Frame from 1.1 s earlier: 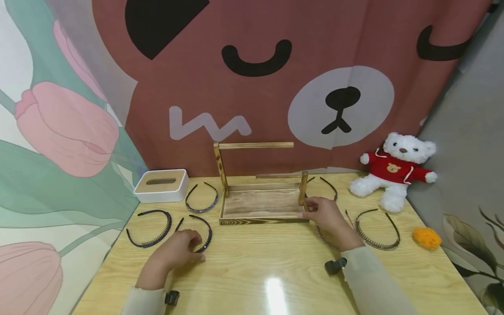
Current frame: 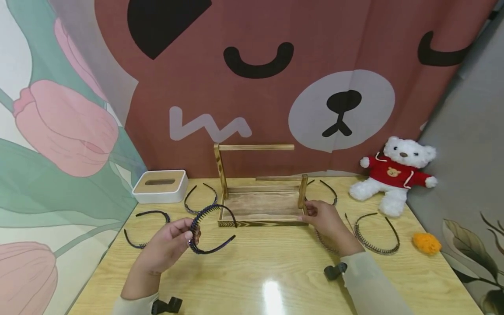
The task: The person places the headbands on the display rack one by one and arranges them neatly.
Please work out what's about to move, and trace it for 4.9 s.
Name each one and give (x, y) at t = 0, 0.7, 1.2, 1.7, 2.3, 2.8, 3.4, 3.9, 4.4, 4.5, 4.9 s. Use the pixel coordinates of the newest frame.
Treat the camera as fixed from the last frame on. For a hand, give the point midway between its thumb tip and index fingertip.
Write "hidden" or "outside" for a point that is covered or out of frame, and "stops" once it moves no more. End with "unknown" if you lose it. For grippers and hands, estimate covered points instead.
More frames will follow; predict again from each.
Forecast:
dark blue toothed headband: (211, 229) (208, 165) (222, 131) (231, 151) (234, 160) stops
navy beaded toothed headband: (147, 227) (147, 227) (147, 227) (147, 227) (147, 227) (147, 227) (147, 227) (147, 227) (149, 230) (151, 230) (153, 218)
left hand: (198, 233) (200, 165) (214, 130) (229, 146) (234, 154) (233, 154) (184, 203) (163, 235) (160, 246) (160, 245) (158, 219)

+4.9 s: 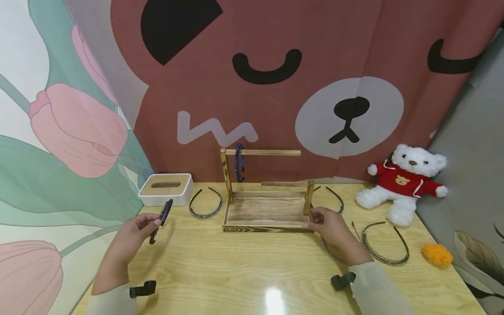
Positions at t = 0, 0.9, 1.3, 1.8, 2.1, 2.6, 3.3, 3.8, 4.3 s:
navy beaded toothed headband: (162, 219) (178, 160) (211, 134) (226, 138) (229, 152) (235, 162) stops
left hand: (163, 221) (169, 155) (199, 130) (217, 135) (225, 148) (232, 158) (233, 157) (234, 157) (213, 180)

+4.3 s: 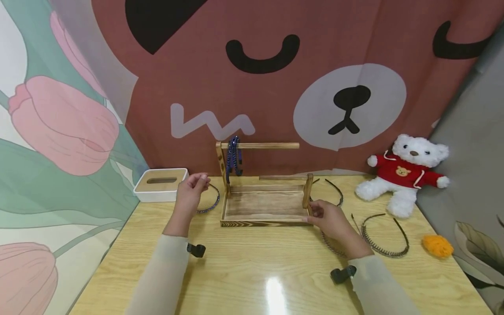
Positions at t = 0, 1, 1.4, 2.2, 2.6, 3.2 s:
bright blue rhinestone headband: (208, 199) (204, 197) (206, 200) (190, 185) (193, 145) (214, 125)
left hand: (210, 175) (201, 213) (200, 213) (181, 180) (182, 143) (196, 124)

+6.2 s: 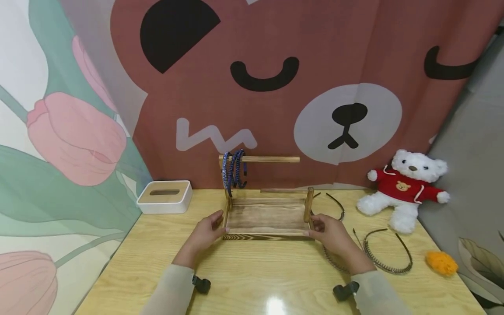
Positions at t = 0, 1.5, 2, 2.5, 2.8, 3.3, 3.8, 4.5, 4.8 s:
pink rhinestone headband: (331, 260) (331, 260) (336, 246) (347, 218) (340, 196) (325, 159) (294, 155) (251, 168) (248, 169)
right hand: (310, 226) (347, 271) (348, 265) (354, 218) (349, 193) (335, 152) (303, 150) (257, 162) (252, 162)

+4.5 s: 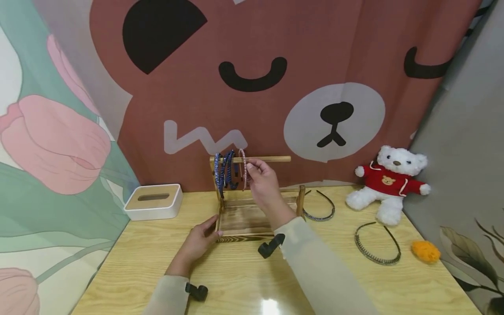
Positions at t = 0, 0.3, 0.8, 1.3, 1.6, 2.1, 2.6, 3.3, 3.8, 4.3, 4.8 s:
champagne rhinestone toothed headband: (377, 243) (377, 243) (377, 243) (377, 243) (377, 243) (377, 243) (377, 243) (373, 236) (353, 227) (349, 204) (341, 195)
right hand: (249, 163) (244, 163) (240, 164) (240, 164) (249, 167) (299, 209) (359, 238) (370, 259) (354, 243) (356, 203) (346, 189)

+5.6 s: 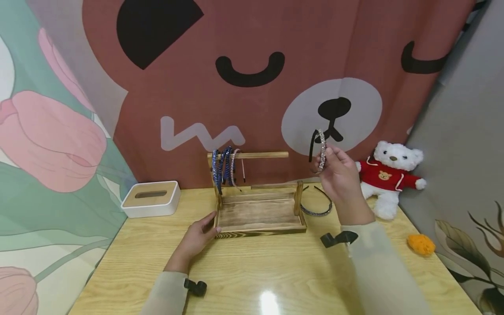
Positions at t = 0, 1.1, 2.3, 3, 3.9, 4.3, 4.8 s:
champagne rhinestone toothed headband: (319, 151) (252, 163) (241, 166) stops
thin grey-blue rhinestone headband: (317, 201) (317, 201) (317, 201) (317, 201) (316, 194) (330, 190) (331, 184)
right hand: (327, 148) (253, 156) (256, 161) (327, 205) (325, 204) (341, 189) (341, 175)

